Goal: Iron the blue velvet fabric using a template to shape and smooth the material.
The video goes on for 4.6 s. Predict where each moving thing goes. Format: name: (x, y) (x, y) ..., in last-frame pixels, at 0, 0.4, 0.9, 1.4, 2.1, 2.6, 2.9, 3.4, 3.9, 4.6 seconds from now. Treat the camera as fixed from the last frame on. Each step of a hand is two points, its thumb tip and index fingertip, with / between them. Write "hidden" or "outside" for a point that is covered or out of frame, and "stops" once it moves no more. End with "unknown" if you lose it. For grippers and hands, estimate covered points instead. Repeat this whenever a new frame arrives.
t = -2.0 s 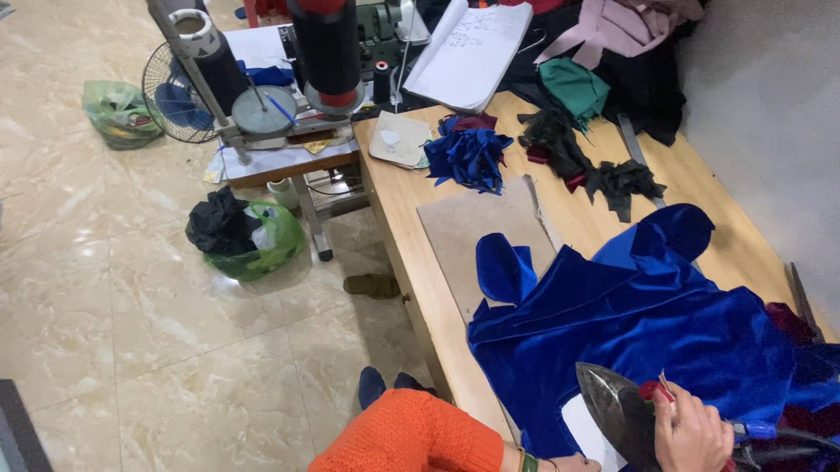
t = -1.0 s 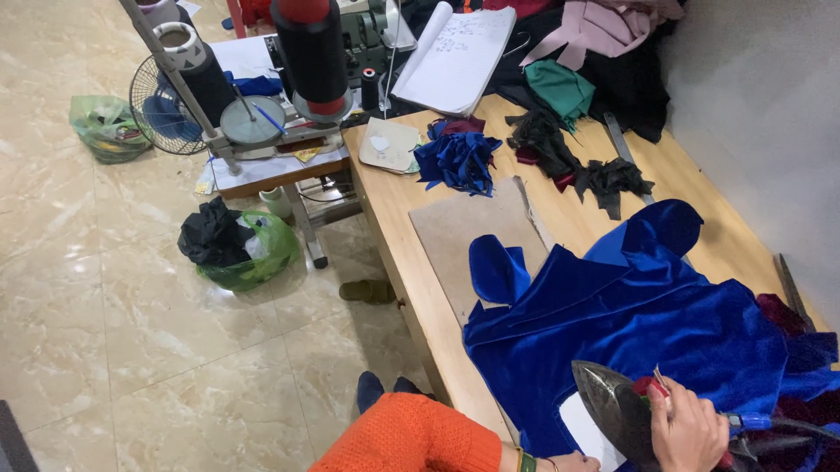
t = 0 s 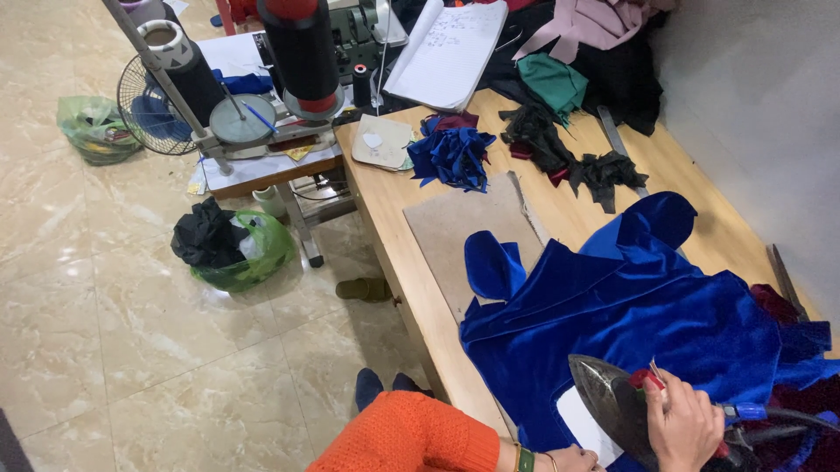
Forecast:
steam iron with red knob and blue hose: (627, 408) (628, 408) (628, 409) (628, 410) (648, 414) (660, 415) (662, 410) (659, 405) (651, 408) (652, 411)
left hand: outside outside (598, 469)/(589, 468) (594, 471)/(588, 468) outside outside outside outside/(596, 469) outside/(593, 469) outside
right hand: (648, 380)/(660, 371) (646, 380)/(659, 370) (648, 382)/(659, 370) (648, 383)/(661, 373) (637, 393)/(663, 393) (642, 393)/(674, 400) (645, 392)/(676, 395) (647, 385)/(676, 386) (646, 384)/(668, 391) (650, 385)/(672, 398)

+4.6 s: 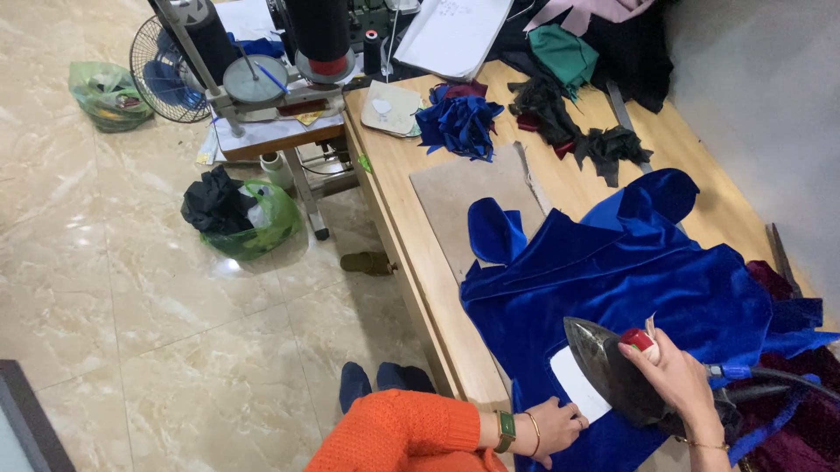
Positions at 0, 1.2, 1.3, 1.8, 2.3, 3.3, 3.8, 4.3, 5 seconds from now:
steam iron with red knob and blue hose: (623, 371) (627, 374) (627, 376) (635, 373) (640, 369) outside outside (606, 452) (601, 428)
left hand: (549, 468)/(573, 432) outside/(577, 436) outside/(577, 436) outside/(571, 441) (548, 468)/(579, 425) (566, 422)/(571, 429) (589, 405)/(599, 416) (576, 353)/(591, 346) (586, 322)/(600, 316)
right hand: (623, 346)/(644, 360) (627, 351)/(647, 363) (627, 352)/(645, 360) (634, 352)/(644, 346) (634, 344)/(653, 351) outside outside (590, 442)/(624, 448) (595, 400)/(627, 417)

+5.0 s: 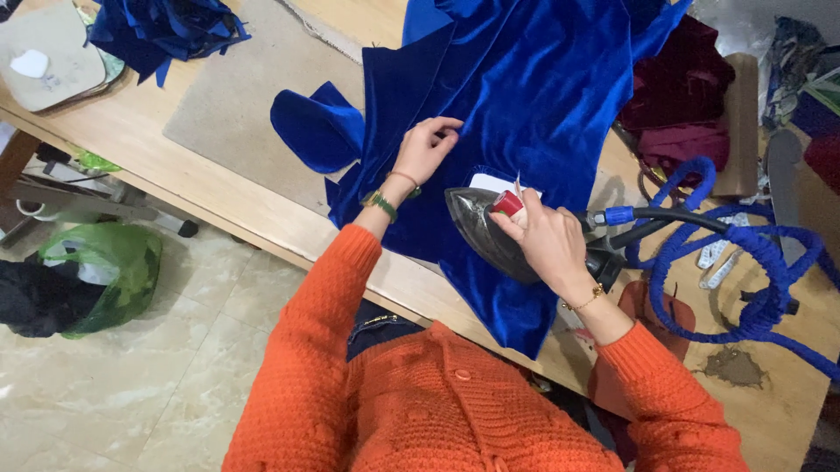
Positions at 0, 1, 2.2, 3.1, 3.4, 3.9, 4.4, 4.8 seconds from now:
steam iron with red knob and blue hose: (509, 235) (495, 235) (514, 217) (514, 221) (512, 222) (502, 219) (497, 217) (495, 220)
left hand: (455, 139)/(463, 124) (459, 262)/(450, 232) (462, 272)/(459, 241) (467, 276)/(469, 232) (469, 274)/(473, 232) (470, 263)/(485, 258) stops
right hand: (493, 216)/(525, 208) (486, 204)/(519, 197) (503, 183)/(534, 177) (502, 188)/(536, 187) (500, 191)/(534, 190) (491, 190)/(525, 184) (487, 187)/(518, 182) (483, 187)/(518, 190)

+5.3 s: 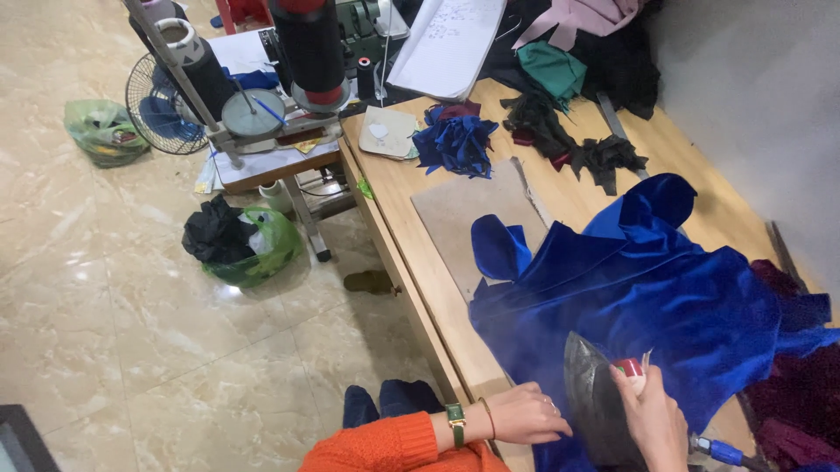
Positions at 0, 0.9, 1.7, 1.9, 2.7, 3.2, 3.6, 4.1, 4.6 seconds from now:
steam iron with red knob and blue hose: (606, 401) (604, 396) (619, 384) (622, 380) (628, 408) (633, 406) (639, 421) (635, 427) (639, 436)
left hand: (560, 437)/(567, 432) (554, 439)/(559, 432) (572, 434)/(579, 425) (575, 427)/(580, 419) (550, 440)/(554, 428) (551, 468)/(561, 452) (552, 462)/(560, 449) (572, 389)/(573, 376) (573, 390)/(582, 373)
right hand: (615, 370)/(638, 376) (610, 362)/(635, 373) (631, 360)/(658, 365) (638, 362)/(658, 372) (631, 371)/(660, 363) (631, 369)/(652, 382) (632, 397)/(651, 404) (620, 409)/(650, 412) (630, 417)/(656, 427)

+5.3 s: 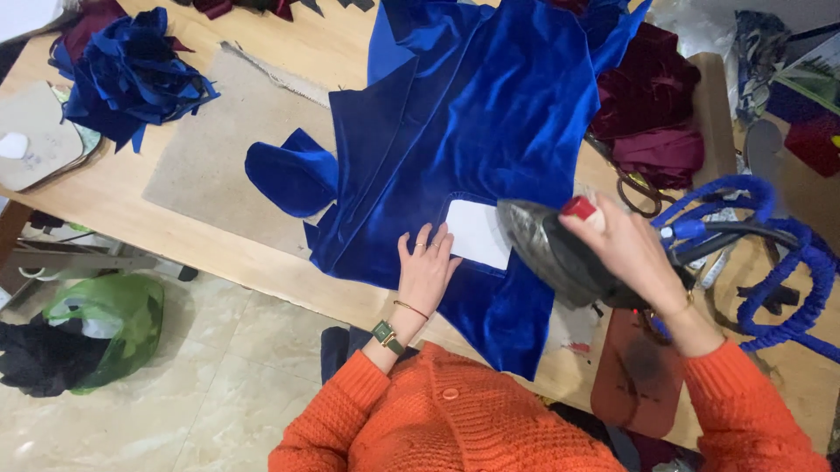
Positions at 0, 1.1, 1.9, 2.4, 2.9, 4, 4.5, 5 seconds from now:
steam iron with red knob and blue hose: (570, 252) (523, 235) (605, 264) (584, 233) (555, 224) (521, 201) (527, 203) (615, 281)
left hand: (461, 257)/(450, 237) (445, 241)/(439, 225) (515, 237)/(522, 212) (510, 238)/(510, 215) (487, 264)/(489, 253) (480, 264)/(480, 252) (468, 253)/(466, 240) (469, 213)/(469, 191)
right hand: (556, 221)/(587, 208) (507, 217)/(530, 208) (602, 235)/(625, 236) (573, 199)/(595, 199) (540, 198)/(563, 195) (503, 176)/(532, 172) (510, 176)/(529, 166) (601, 265)/(614, 252)

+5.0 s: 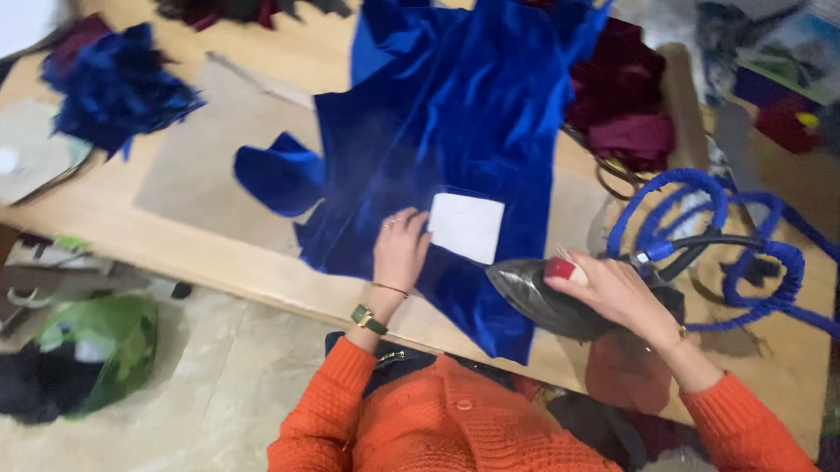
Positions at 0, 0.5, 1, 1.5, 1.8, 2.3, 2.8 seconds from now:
steam iron with red knob and blue hose: (563, 296) (669, 372) (651, 365) (558, 308) (541, 294) (492, 284) (486, 284)
left hand: (428, 235)/(426, 215) (444, 222)/(428, 195) (469, 274)/(457, 229) (463, 260)/(457, 221) (458, 240)/(458, 215) (385, 250)/(376, 238) (386, 251)/(379, 241)
right hand: (546, 282)/(562, 268) (690, 354)/(687, 339) (652, 366)/(664, 349) (550, 314)/(561, 285) (526, 294)/(551, 280) (475, 289)/(499, 265) (470, 281)/(490, 263)

